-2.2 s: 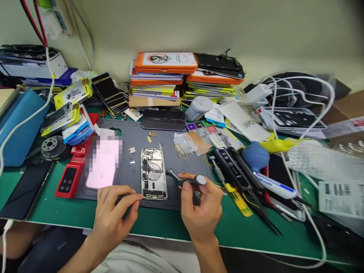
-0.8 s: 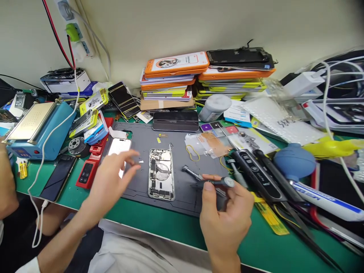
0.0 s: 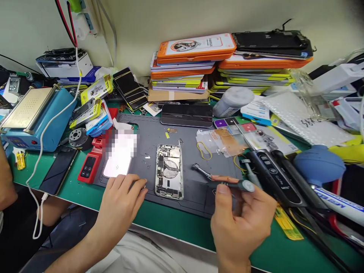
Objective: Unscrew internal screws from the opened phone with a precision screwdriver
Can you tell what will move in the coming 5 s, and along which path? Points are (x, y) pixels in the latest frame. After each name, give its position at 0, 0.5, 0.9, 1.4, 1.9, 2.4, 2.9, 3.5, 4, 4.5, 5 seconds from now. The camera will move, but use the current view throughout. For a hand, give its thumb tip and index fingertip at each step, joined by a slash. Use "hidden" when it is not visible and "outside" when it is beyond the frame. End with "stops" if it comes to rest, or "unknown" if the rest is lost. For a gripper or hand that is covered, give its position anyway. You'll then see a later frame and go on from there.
gray precision screwdriver: (233, 185) (234, 185) (234, 184) (232, 184) (232, 184) (234, 184) (234, 185) (235, 184) (184, 200) (169, 197) (168, 199)
small metal shield plate: (144, 184) (145, 182) (145, 182) (146, 182) (158, 180) stops
left hand: (143, 187)/(145, 183) (146, 186)/(147, 179) (140, 185)/(146, 180) (146, 183)/(145, 180) (159, 182)/(157, 177) (146, 182)/(164, 183) (150, 182)/(163, 184) (153, 182)/(160, 182) (159, 198)/(161, 184) (157, 195)/(160, 183) (155, 194)/(160, 183)
right hand: (216, 185)/(232, 182) (216, 185)/(233, 181) (217, 185)/(234, 182) (216, 186)/(232, 181) (216, 186)/(228, 180) (217, 185)/(231, 181) (216, 185)/(229, 180) (217, 185)/(231, 181) (179, 187)/(174, 181) (181, 188)/(163, 178) (183, 190)/(160, 176)

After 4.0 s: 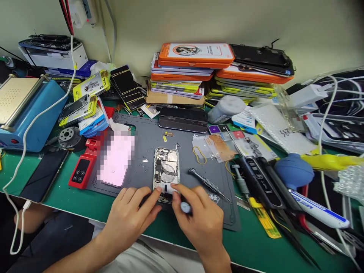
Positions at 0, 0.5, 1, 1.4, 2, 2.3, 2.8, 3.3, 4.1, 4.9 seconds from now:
gray precision screwdriver: (184, 206) (168, 203) (167, 205) (174, 203) (169, 204) (168, 202) (199, 213) (242, 211) (233, 201) (195, 195)
left hand: (157, 203)/(160, 189) (155, 200)/(159, 188) (153, 199)/(158, 188) (151, 198)/(159, 188) (150, 197)/(158, 187) (150, 197)/(158, 187) (149, 198)/(158, 186) (141, 164)/(143, 159) (137, 147)/(141, 151) (149, 195)/(153, 198)
right hand: (179, 192)/(174, 187) (180, 193)/(162, 183) (182, 195)/(159, 181) (176, 191)/(165, 182) (179, 193)/(162, 184) (178, 192)/(162, 184) (188, 189)/(185, 180) (222, 198)/(254, 180) (211, 191)/(241, 186) (191, 192)/(216, 175)

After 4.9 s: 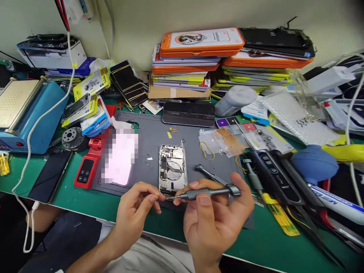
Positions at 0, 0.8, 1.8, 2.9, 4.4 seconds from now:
gray precision screwdriver: (204, 193) (200, 190) (197, 192) (195, 190) (182, 179)
tiny screw: (165, 199) (167, 199) (168, 207) (169, 207) hidden
left hand: (155, 194)/(159, 197) (162, 202)/(165, 199) (166, 208)/(168, 207) (167, 213)/(166, 210) (159, 198)/(164, 184)
right hand: (200, 191)/(226, 172) (197, 189)/(222, 173) (197, 191)/(215, 172) (194, 188)/(210, 169) (175, 179)/(189, 166)

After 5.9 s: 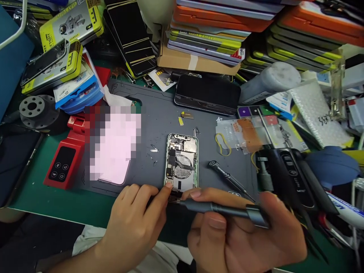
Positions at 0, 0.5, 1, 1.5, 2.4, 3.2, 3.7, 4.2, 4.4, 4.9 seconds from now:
gray precision screwdriver: (221, 209) (226, 208) (227, 209) (227, 208) (228, 208) (213, 193) (204, 183) (200, 182) (194, 182) (194, 188)
right hand: (200, 202)/(269, 199) (204, 200)/(278, 197) (203, 203)/(275, 197) (204, 202)/(278, 199) (208, 201)/(278, 187) unknown

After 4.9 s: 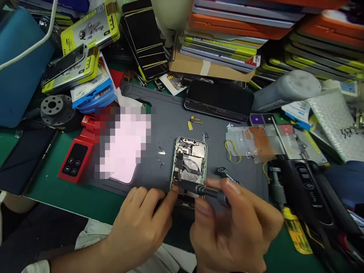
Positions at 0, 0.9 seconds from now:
gray precision screwdriver: (204, 190) (210, 199)
left hand: (165, 204)/(177, 187) (158, 154)/(157, 160)
right hand: (201, 191)/(234, 189) (207, 199)/(231, 193)

